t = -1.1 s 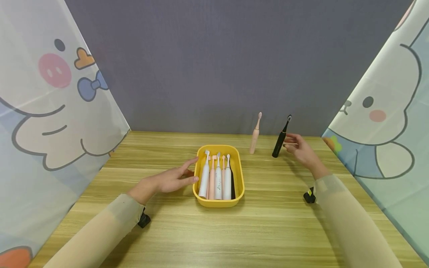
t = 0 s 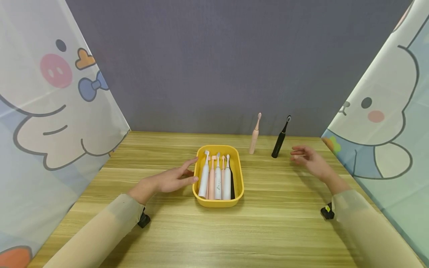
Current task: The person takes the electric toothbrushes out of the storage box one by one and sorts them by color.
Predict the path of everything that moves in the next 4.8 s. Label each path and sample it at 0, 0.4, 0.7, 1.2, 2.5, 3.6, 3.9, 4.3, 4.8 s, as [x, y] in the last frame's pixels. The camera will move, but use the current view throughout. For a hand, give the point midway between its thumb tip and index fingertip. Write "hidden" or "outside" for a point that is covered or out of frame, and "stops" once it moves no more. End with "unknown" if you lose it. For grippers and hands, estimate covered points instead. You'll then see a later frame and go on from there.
right hand: [297, 154] [288, 153] [277, 155] [265, 156] [235, 149] [218, 155] [215, 155] [209, 156] [206, 157]

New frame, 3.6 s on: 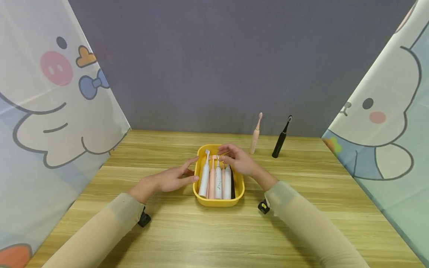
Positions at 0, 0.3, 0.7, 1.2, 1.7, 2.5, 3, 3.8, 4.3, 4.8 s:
right hand: [219, 155] [215, 155] [209, 155] [207, 157] [203, 162] [201, 166] [201, 166] [200, 164] [201, 161] [202, 159]

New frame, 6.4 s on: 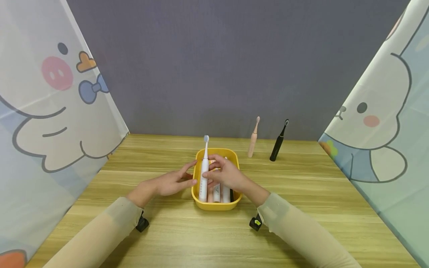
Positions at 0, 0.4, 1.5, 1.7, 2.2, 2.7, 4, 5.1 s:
plain white electric toothbrush: [204, 171] [209, 167] [230, 155] [234, 153] [249, 149] [260, 154] [290, 155] [312, 149]
right hand: [201, 168] [207, 164] [229, 152] [233, 151] [247, 146] [261, 151] [291, 154] [314, 148]

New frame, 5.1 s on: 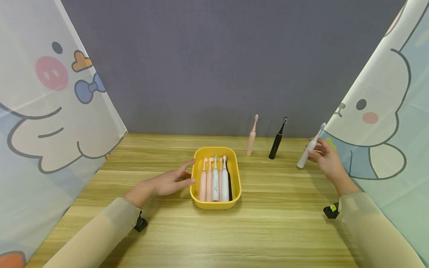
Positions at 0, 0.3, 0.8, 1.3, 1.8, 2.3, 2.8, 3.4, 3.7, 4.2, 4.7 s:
right hand: [312, 146] [316, 145] [319, 143] [319, 144] [319, 144] [319, 145] [322, 146] [329, 148] [335, 152] [322, 153] [299, 153]

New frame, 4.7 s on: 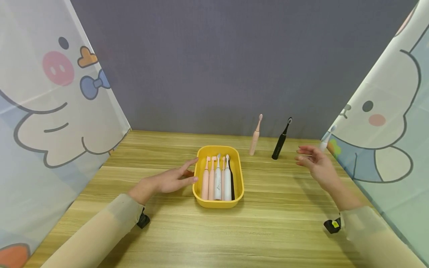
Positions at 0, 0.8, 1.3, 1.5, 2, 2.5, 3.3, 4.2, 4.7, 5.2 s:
right hand: [303, 154] [269, 152] [251, 153] [246, 152] [233, 150] [225, 150] [215, 152] [213, 165] [212, 169] [212, 172]

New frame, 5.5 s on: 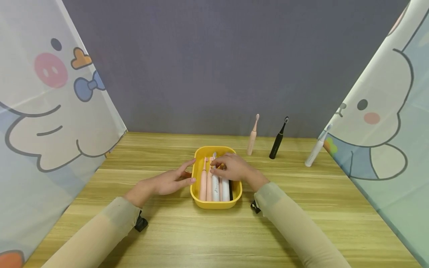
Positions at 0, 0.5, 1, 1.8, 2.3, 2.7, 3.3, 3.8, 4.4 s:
right hand: [209, 171] [210, 169] [210, 165] [212, 163] [212, 161] [215, 159] [213, 167] [213, 171] [213, 174]

